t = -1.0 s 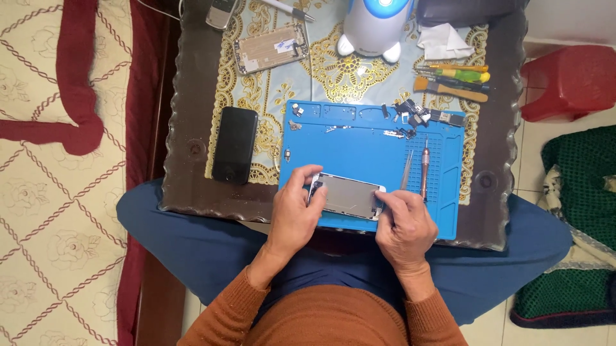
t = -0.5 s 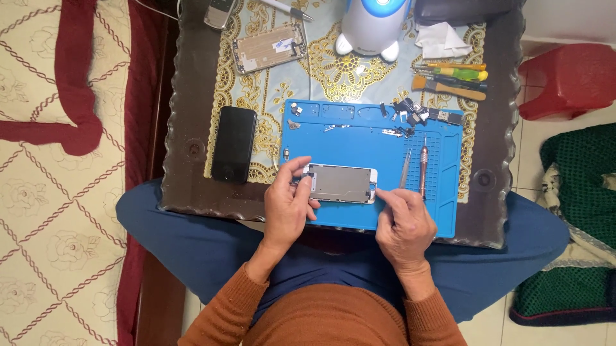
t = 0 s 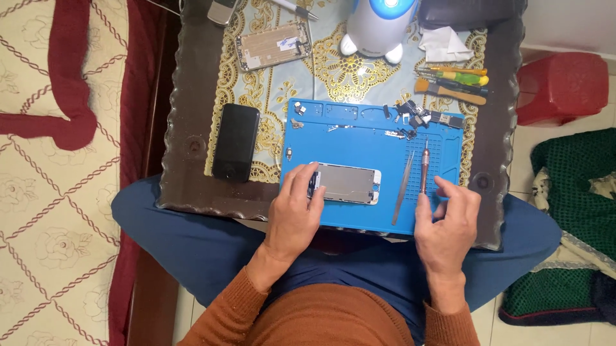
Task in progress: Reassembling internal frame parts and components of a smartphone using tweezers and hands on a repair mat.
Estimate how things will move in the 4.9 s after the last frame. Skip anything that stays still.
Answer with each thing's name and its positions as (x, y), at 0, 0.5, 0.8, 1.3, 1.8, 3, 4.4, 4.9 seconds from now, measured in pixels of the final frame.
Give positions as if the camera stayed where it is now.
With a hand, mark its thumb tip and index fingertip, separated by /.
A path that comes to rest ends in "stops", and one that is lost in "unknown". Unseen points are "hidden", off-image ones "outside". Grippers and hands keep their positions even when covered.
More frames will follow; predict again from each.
white phone screen assembly with metal backplate: (345, 184) (343, 184) (344, 185) (348, 189) (356, 192) (354, 194) (350, 173) (349, 174)
copper-colored precision screwdriver: (424, 170) (425, 170) (429, 174) (428, 177) (427, 175) (428, 177) (435, 181) (435, 184)
left hand: (322, 188)/(318, 161) (319, 191)/(314, 166) (321, 190)/(317, 167) (316, 197)/(315, 164) (320, 186)/(321, 177) (322, 197)/(322, 189) (317, 176)/(316, 157) (318, 174)/(314, 157)
right hand: (423, 194)/(435, 177) (422, 190)/(430, 184) (436, 191)/(437, 186) (433, 191)/(435, 177) (429, 189)/(433, 177) (431, 192)/(435, 178) (430, 192)/(432, 179) (438, 197)/(441, 183)

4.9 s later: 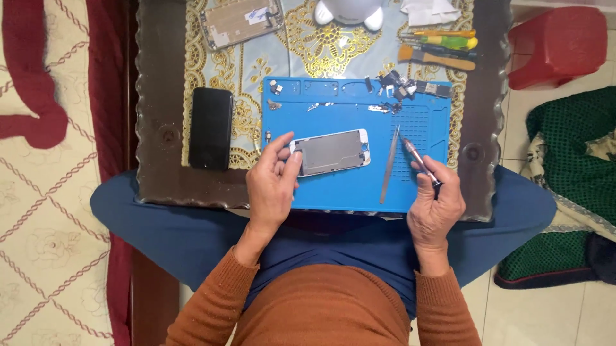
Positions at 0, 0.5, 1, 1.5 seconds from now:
copper-colored precision screwdriver: (418, 159) (426, 159) (409, 156) (436, 148)
left hand: (297, 155)/(293, 137) (288, 155)/(291, 138) (294, 167)/(303, 153) (303, 176)/(301, 164)
right hand: (420, 171)/(424, 157) (432, 169)/(433, 157) (407, 168)/(411, 155) (440, 162)/(440, 144)

